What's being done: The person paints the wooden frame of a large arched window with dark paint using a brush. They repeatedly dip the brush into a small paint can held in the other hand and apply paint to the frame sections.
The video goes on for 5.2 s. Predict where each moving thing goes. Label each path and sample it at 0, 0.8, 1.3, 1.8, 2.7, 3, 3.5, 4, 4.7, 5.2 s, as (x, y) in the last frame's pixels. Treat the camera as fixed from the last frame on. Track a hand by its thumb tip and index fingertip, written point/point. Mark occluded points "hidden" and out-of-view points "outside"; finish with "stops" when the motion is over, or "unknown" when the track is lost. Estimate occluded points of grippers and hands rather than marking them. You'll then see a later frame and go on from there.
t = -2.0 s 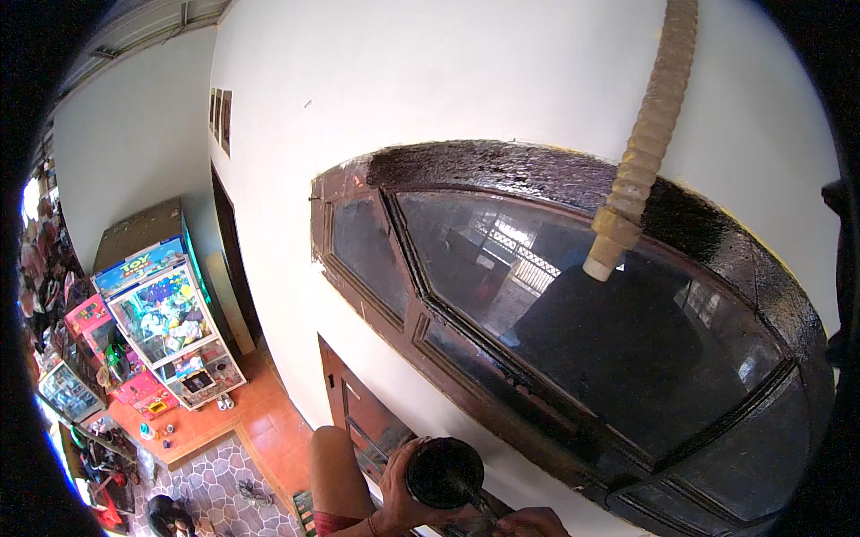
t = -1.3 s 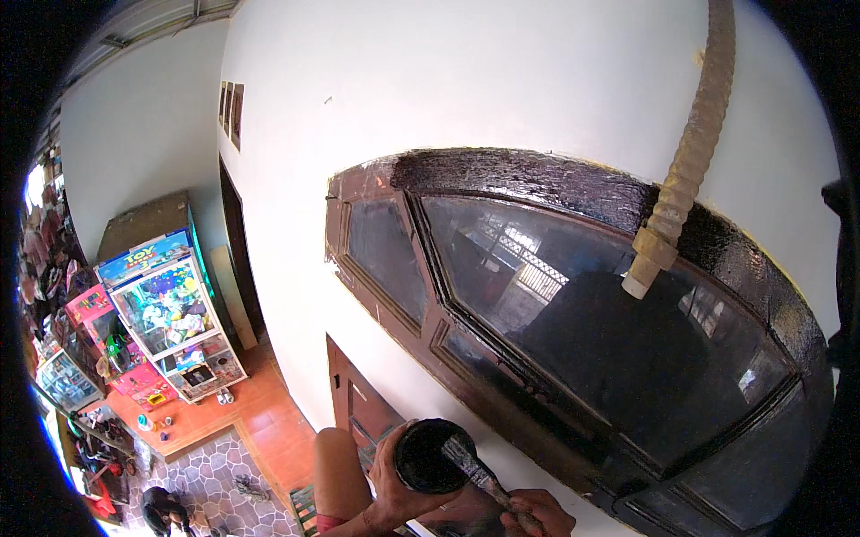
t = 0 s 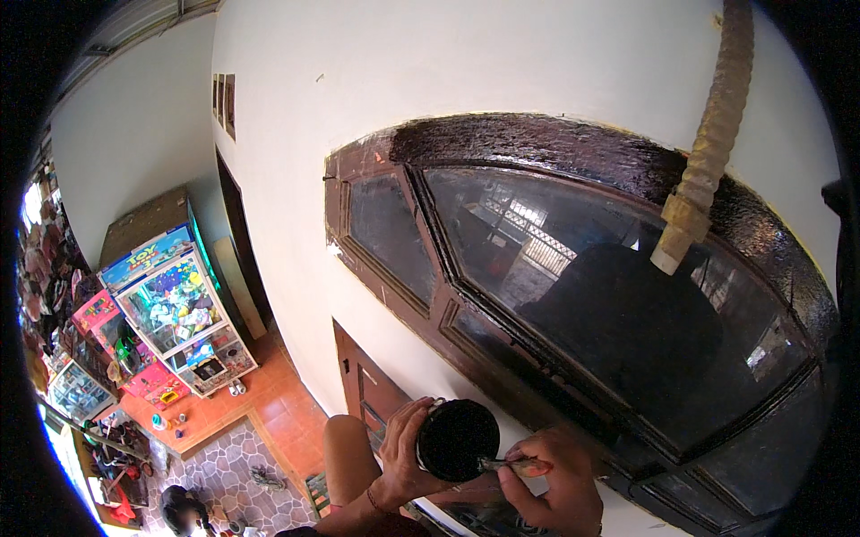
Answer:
small can of dark paint: (457, 440) (445, 413) (433, 458) hidden hidden hidden (436, 452) stops
paintbrush with red-tipped handle: (500, 465) (543, 421) (586, 292) (551, 255) (533, 248) (584, 277) (555, 249) (558, 250) (573, 260) (560, 269)
left hand: (472, 459)/(424, 406) (477, 450)/(404, 381) (450, 478)/(408, 432) unknown
right hand: (513, 462)/(523, 452) (559, 459)/(578, 444) (568, 348)/(606, 325) (532, 300)/(562, 278) (518, 288)/(538, 268) (566, 318)/(586, 305) (543, 285)/(558, 274) (550, 286)/(561, 275) (553, 299)/(570, 285) (549, 318)/(566, 304)

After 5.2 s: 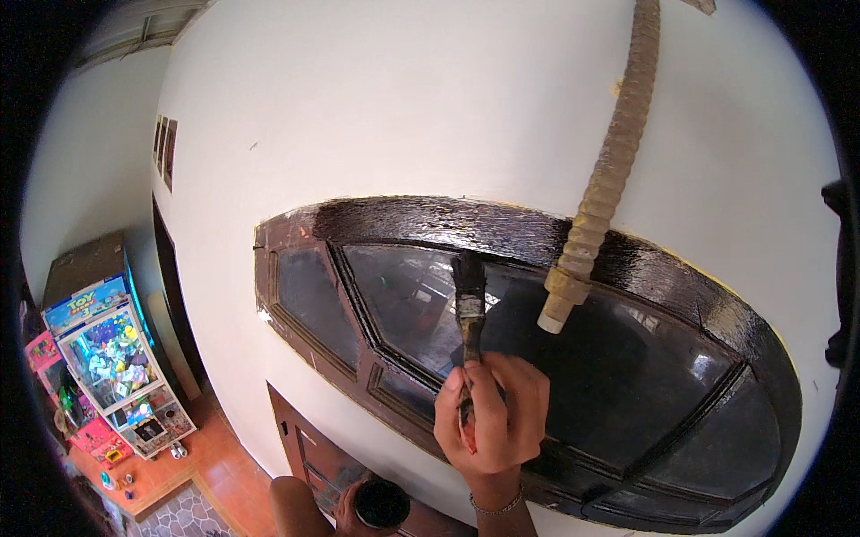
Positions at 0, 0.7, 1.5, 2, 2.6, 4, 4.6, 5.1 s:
paintbrush with red-tipped handle: (470, 333) (557, 347) (564, 364) (584, 372) (648, 387) (696, 410) (623, 391) (623, 398)
right hand: (465, 376)/(478, 363) (531, 388)/(556, 377) (545, 407)/(568, 402) (554, 411)/(587, 404) (614, 417)/(637, 413) (673, 440)/(688, 438) (589, 428)/(616, 424) (591, 429)/(617, 424)

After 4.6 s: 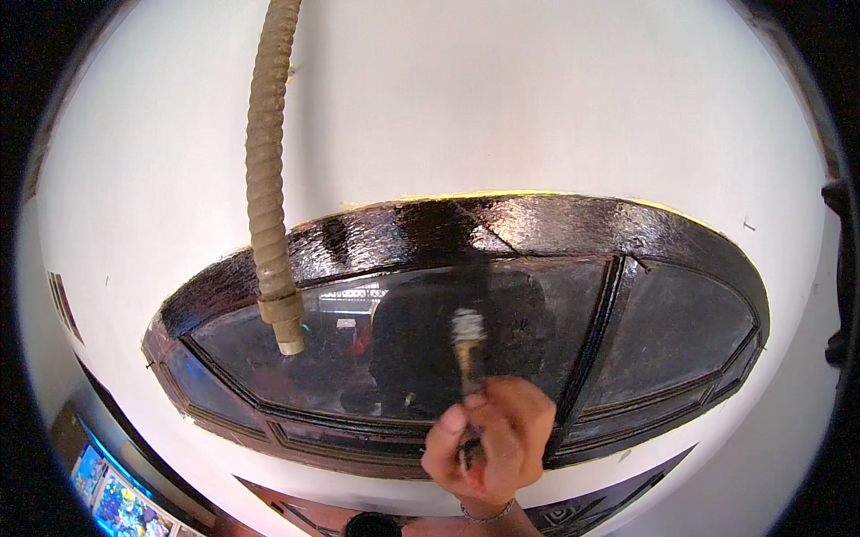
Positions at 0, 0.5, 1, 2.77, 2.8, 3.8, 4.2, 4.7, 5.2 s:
small can of dark paint: hidden (374, 524) (373, 523) outside outside (424, 521) stops
paintbrush with red-tipped handle: (468, 357) (472, 365) (551, 347) outside (426, 536) (489, 504) (508, 490) (630, 413) (621, 360)
right hand: (452, 409)/(472, 398) (454, 409)/(474, 397) (536, 394)/(556, 384) outside/(439, 534) outside/(437, 534) (508, 503)/(521, 481) (544, 463)/(549, 462) (653, 439)/(648, 427) (587, 409)/(621, 399)

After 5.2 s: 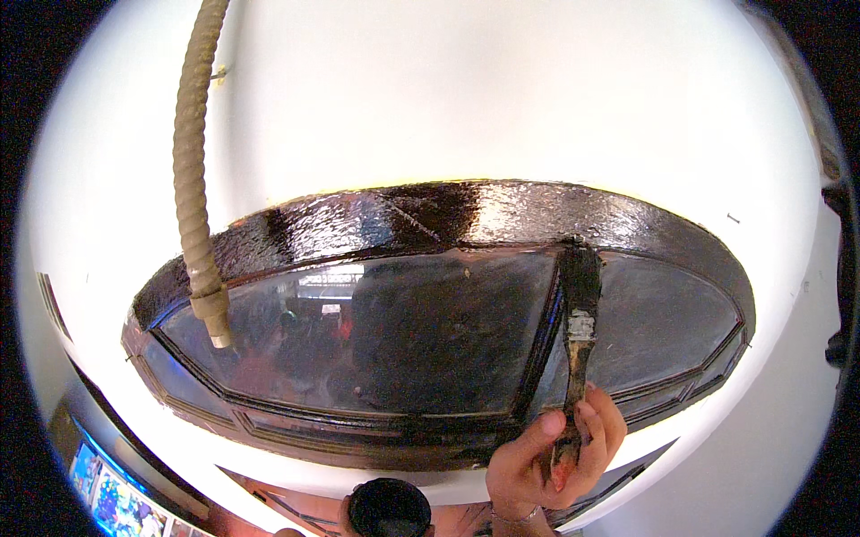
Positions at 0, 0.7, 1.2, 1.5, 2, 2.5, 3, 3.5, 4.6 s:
paintbrush with red-tipped handle: (578, 360) (547, 345) (548, 353) (536, 350) (537, 341) (491, 353) (537, 353) (499, 349) (556, 350)
right hand: (539, 411)/(576, 403) (521, 396)/(551, 383) (508, 402)/(542, 390) (509, 400)/(543, 387) (512, 398)/(545, 381) (488, 407)/(518, 390) (492, 406)/(525, 391) (474, 408)/(504, 393) (512, 405)/(547, 393)

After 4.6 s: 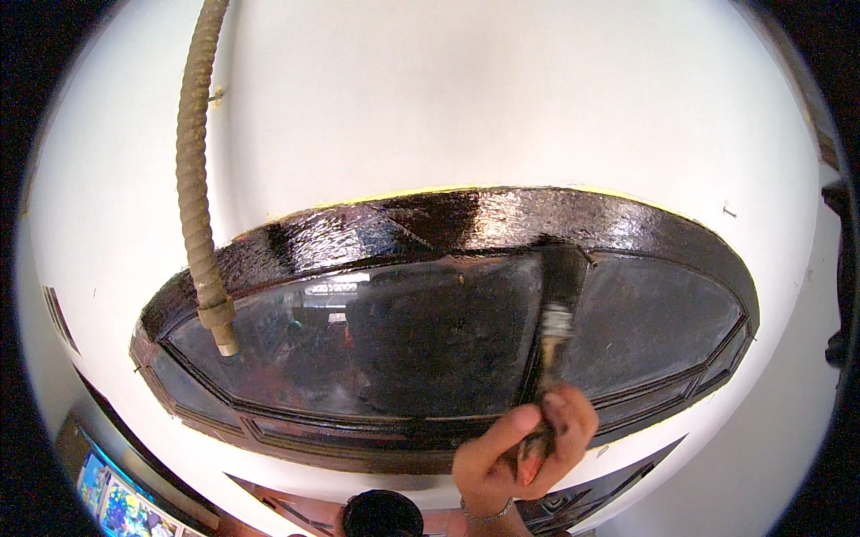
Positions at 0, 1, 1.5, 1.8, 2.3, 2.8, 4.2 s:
small can of dark paint: (383, 516) (337, 507) (296, 495) (295, 496) (305, 499) (314, 497) (377, 531)
paintbrush with red-tipped handle: (551, 352) (295, 455) (291, 499) (293, 507) (307, 495) (326, 491) (421, 531)
left hand: outside/(344, 507) (376, 520)/(291, 504) (336, 503)/(252, 487) (332, 503)/(253, 490) (346, 507)/(260, 493) (355, 509)/(266, 489) outside/(350, 515)
right hand: (510, 406)/(543, 394) (316, 470)/(329, 448) (293, 507)/(287, 497) (296, 510)/(288, 501) (313, 496)/(317, 486) (339, 491)/(343, 484) outside/(437, 526)

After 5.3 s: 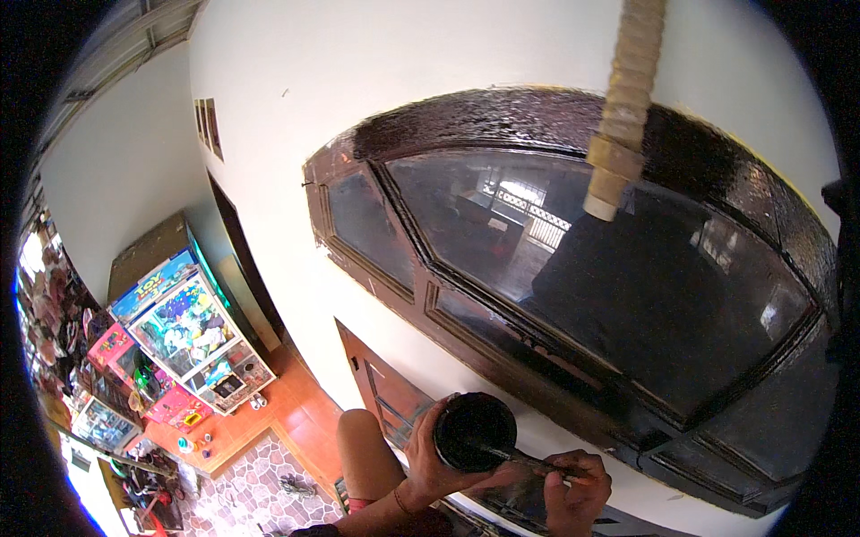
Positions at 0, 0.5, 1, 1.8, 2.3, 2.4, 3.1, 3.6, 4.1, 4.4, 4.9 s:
small can of dark paint: (474, 432) (444, 392) (436, 377) (422, 381) (407, 392) (396, 396) (392, 397) (383, 394) stops
paintbrush with red-tipped handle: (527, 462) (505, 415) (486, 399) (477, 363) (468, 351) (475, 354) (466, 343) (458, 342) (466, 361) (454, 351) (475, 368)
left hand: (494, 463)/(443, 406) (475, 416)/(407, 366) (467, 402)/(396, 352) (452, 402)/(385, 361) (442, 410)/(371, 375) (433, 412)/(361, 382) (420, 410)/(365, 384) (411, 406)/(355, 383) stops
right hand: (546, 475)/(551, 464) (521, 437)/(532, 420) (502, 416)/(523, 389) (479, 377)/(485, 365) (469, 367)/(472, 354) (476, 369)/(478, 357) (470, 363)/(472, 351) (467, 363)/(467, 349) (466, 393)/(475, 377) (452, 375)/(460, 358) (479, 381)/(483, 370)

